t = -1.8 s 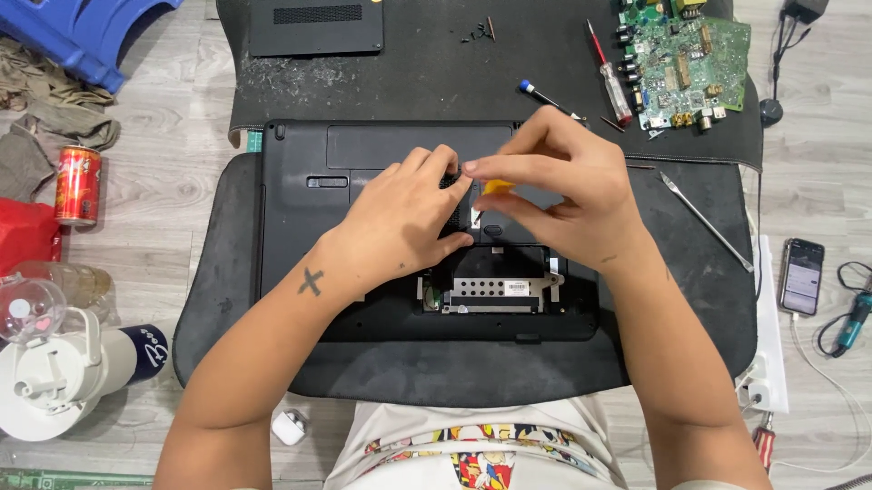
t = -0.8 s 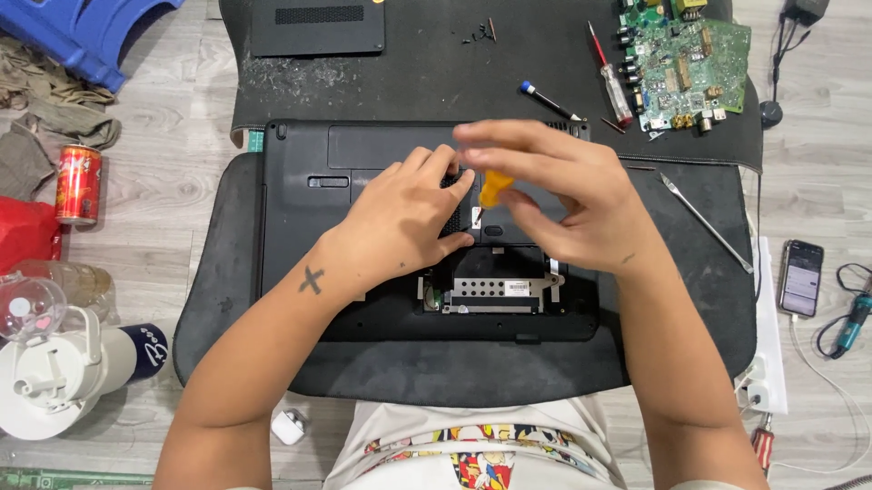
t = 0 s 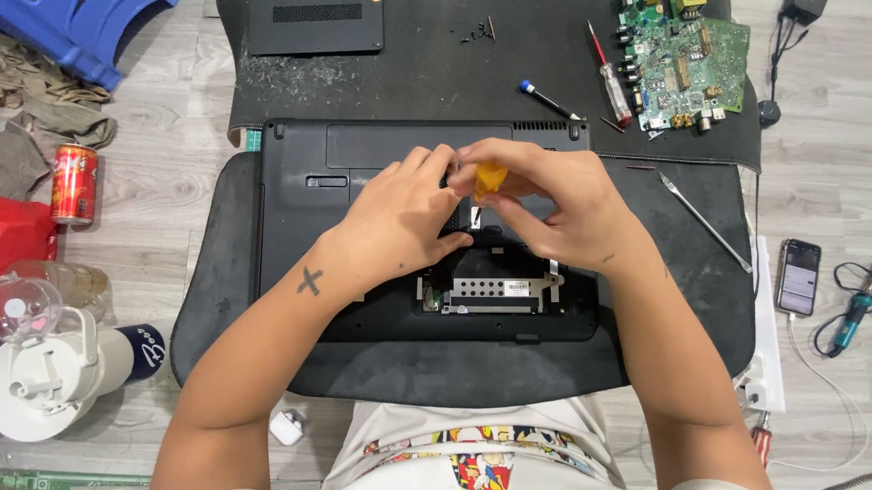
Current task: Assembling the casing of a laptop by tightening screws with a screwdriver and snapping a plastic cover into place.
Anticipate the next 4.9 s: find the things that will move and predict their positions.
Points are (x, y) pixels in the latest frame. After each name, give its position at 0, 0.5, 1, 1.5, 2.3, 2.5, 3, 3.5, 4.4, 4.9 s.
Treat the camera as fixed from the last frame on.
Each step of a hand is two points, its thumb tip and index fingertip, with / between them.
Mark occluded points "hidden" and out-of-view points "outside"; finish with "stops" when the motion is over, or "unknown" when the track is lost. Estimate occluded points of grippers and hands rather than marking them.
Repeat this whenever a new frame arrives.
orange-handled screwdriver: (486, 184) (519, 134) (508, 136) (493, 145) (491, 149) (497, 152) (490, 152) (485, 161) (501, 146) (490, 147)
left hand: (468, 241)/(443, 203) (470, 242)/(465, 178) stops
right hand: (484, 194)/(465, 156) (516, 130)/(527, 88) (501, 136)/(511, 91) (508, 136)/(479, 106) (497, 133)/(476, 109) (474, 146)/(478, 123) (492, 148)/(467, 114) (480, 157)/(467, 134) (476, 151)/(485, 111) (491, 140)/(476, 104)

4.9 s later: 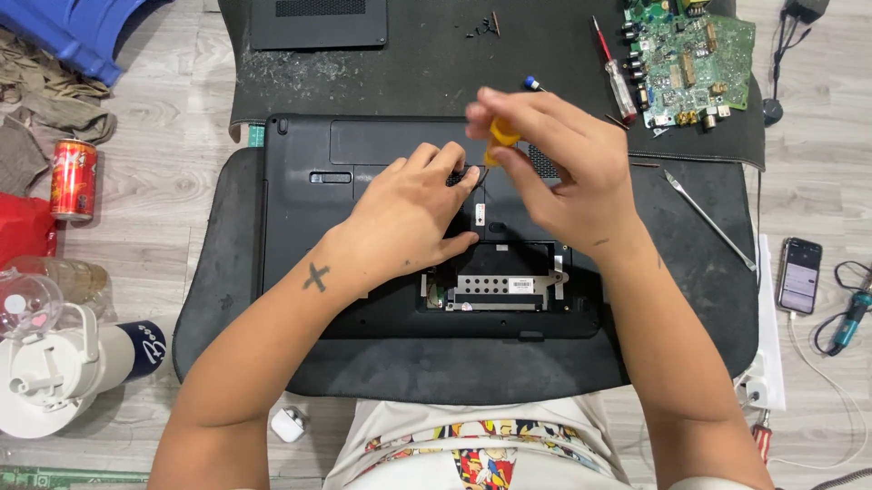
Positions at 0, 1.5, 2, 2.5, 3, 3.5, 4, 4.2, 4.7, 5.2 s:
orange-handled screwdriver: (499, 142) (503, 140) (503, 141) (502, 143) (504, 162) (502, 167) (503, 177) (495, 181) stops
left hand: (475, 239)/(470, 173) (473, 240)/(470, 176) (470, 238)/(470, 181) (440, 210)/(446, 164) (449, 238)/(458, 179) (449, 234)/(459, 189) (486, 210)/(462, 203) (485, 211)/(481, 209) (479, 212)/(478, 209) (455, 230)/(466, 204)
right hand: (499, 135)/(485, 98) (495, 144)/(486, 120) (483, 149)/(491, 106) (491, 145)/(491, 123) (497, 163)/(493, 125) (483, 178)/(491, 140) (474, 191)/(488, 153) (501, 178)/(471, 154) (505, 181)/(475, 150) (494, 183)/(479, 168)

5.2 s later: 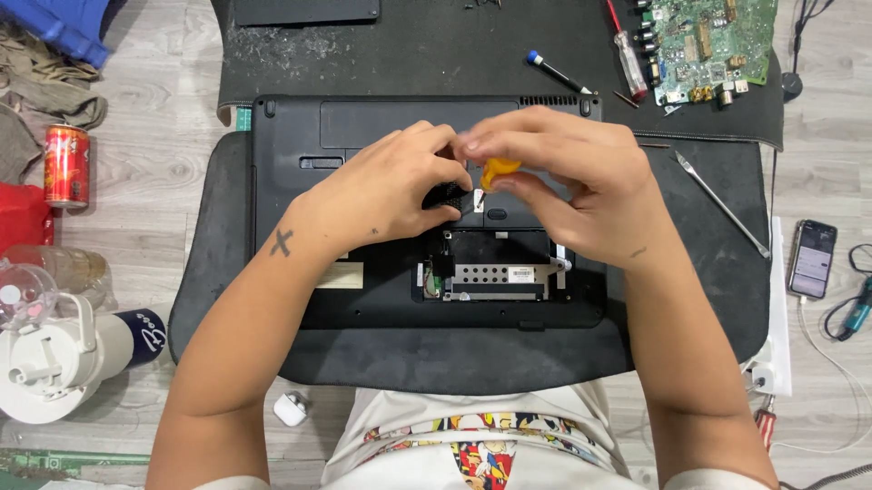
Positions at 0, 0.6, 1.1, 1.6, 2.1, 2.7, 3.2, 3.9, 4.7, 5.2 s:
orange-handled screwdriver: (495, 173) (497, 163) (503, 154) (496, 156) (517, 138) (550, 96) (485, 199) (572, 206) (675, 215) (690, 209)
black vented plastic cover: (307, 10) (307, 10) (307, 10) (307, 10) (307, 10) (307, 10) (307, 10) (307, 10) outside hidden
left hand: (454, 218)/(465, 191) (456, 214)/(463, 124) (455, 236)/(471, 114) (455, 229)/(469, 114) (473, 219)/(475, 114) (436, 175)/(420, 74) (390, 114)/(398, 76) (284, 47)/outside (302, 38)/outside (417, 113)/outside
right hand: (492, 171)/(475, 155) (473, 166)/(481, 144) (494, 147)/(489, 106) (491, 150)/(481, 119) (519, 127)/(510, 83) (557, 103)/(534, 42) (458, 226)/(465, 149) (601, 489)/(531, 472) (666, 231)/(660, 195) (654, 197)/(667, 153)

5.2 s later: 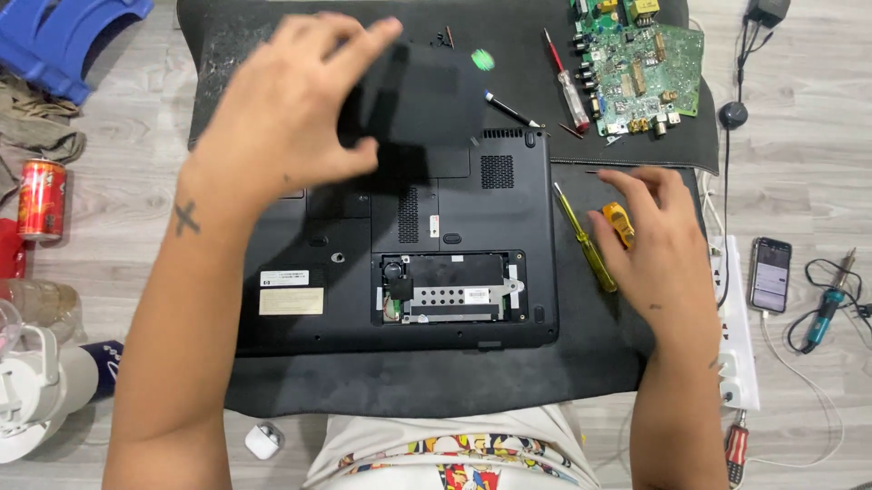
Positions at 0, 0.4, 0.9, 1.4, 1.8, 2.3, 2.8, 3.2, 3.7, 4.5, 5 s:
black vented plastic cover: (402, 95) (443, 218) (469, 269) (449, 284) stops
yellow-green tester screwdriver: (585, 240) (585, 240) (585, 240) (585, 240) (585, 240) (585, 240) (585, 240) (585, 240) (585, 240) (589, 240) (545, 259)
left hand: (368, 146)/(388, 25) (409, 256)/(435, 168) (342, 291)/(336, 234) (345, 279)/(348, 248) (349, 280)/(351, 248) (398, 288)/(396, 249) (452, 303)/(450, 255) (453, 315)/(457, 258) (458, 317)/(465, 265) (501, 319)/(499, 262) (501, 319)/(501, 259)
right hand: (594, 218)/(602, 178) (478, 262)/(482, 209) (518, 304)/(514, 268) (499, 322)/(490, 288) (489, 320)/(476, 289) (489, 327)/(475, 289) (494, 322)/(484, 280) (495, 323)/(483, 280) (578, 263)/(592, 226) (601, 259)/(603, 241) (630, 253)/(637, 230)

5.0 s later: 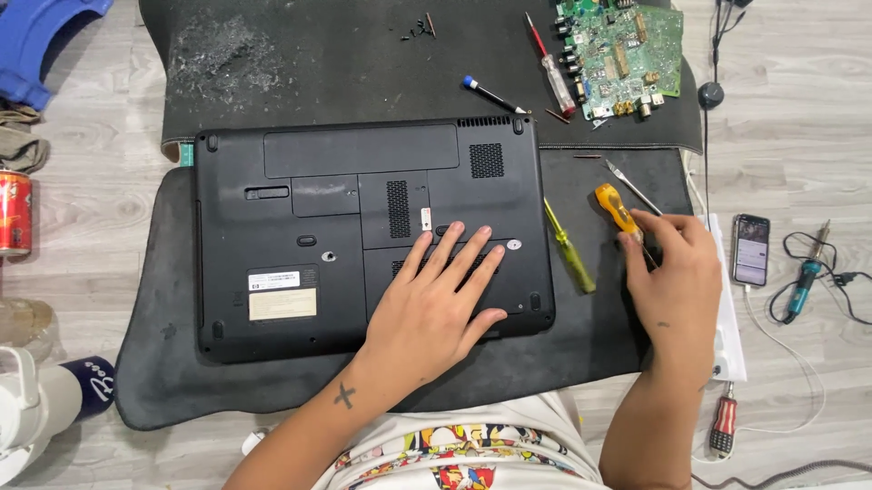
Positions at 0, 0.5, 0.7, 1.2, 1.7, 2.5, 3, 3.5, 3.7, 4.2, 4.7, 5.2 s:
orange-handled screwdriver: (627, 225) (708, 201) (646, 206) (565, 202) (545, 218) (540, 226) (534, 229) (532, 240) (527, 249) (529, 232) (535, 233) (536, 230)
right hand: (625, 238)/(631, 215) (687, 220)/(702, 200) (621, 226)/(635, 203) (551, 224)/(563, 204) (532, 242)/(567, 189) (543, 230)/(561, 202) (580, 226)/(573, 190) (557, 240)/(563, 215) (552, 268)/(569, 203) (569, 232)/(569, 196) (550, 227)/(561, 217) (555, 230)/(567, 202)

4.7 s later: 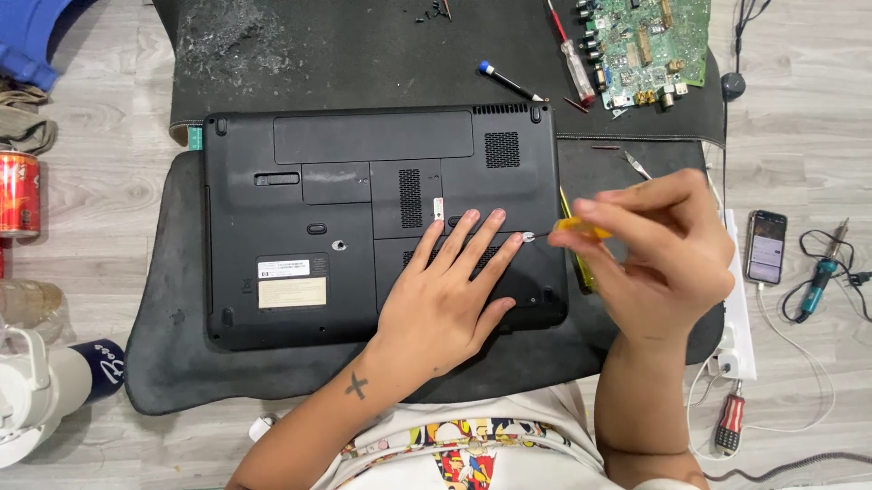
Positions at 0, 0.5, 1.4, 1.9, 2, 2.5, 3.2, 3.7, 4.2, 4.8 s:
orange-handled screwdriver: (570, 229) (572, 224) (567, 227) (578, 223) (583, 219) (573, 218) (586, 272) (576, 302) (588, 293) (580, 285)
right hand: (569, 221)/(582, 210) (573, 224)/(588, 194) (587, 223)/(584, 199) (565, 223)/(599, 195) (567, 220)/(606, 184) (576, 217)/(592, 182) (585, 277)/(615, 240) (599, 304)/(580, 286) (570, 314)/(568, 298) (606, 288)/(591, 261)

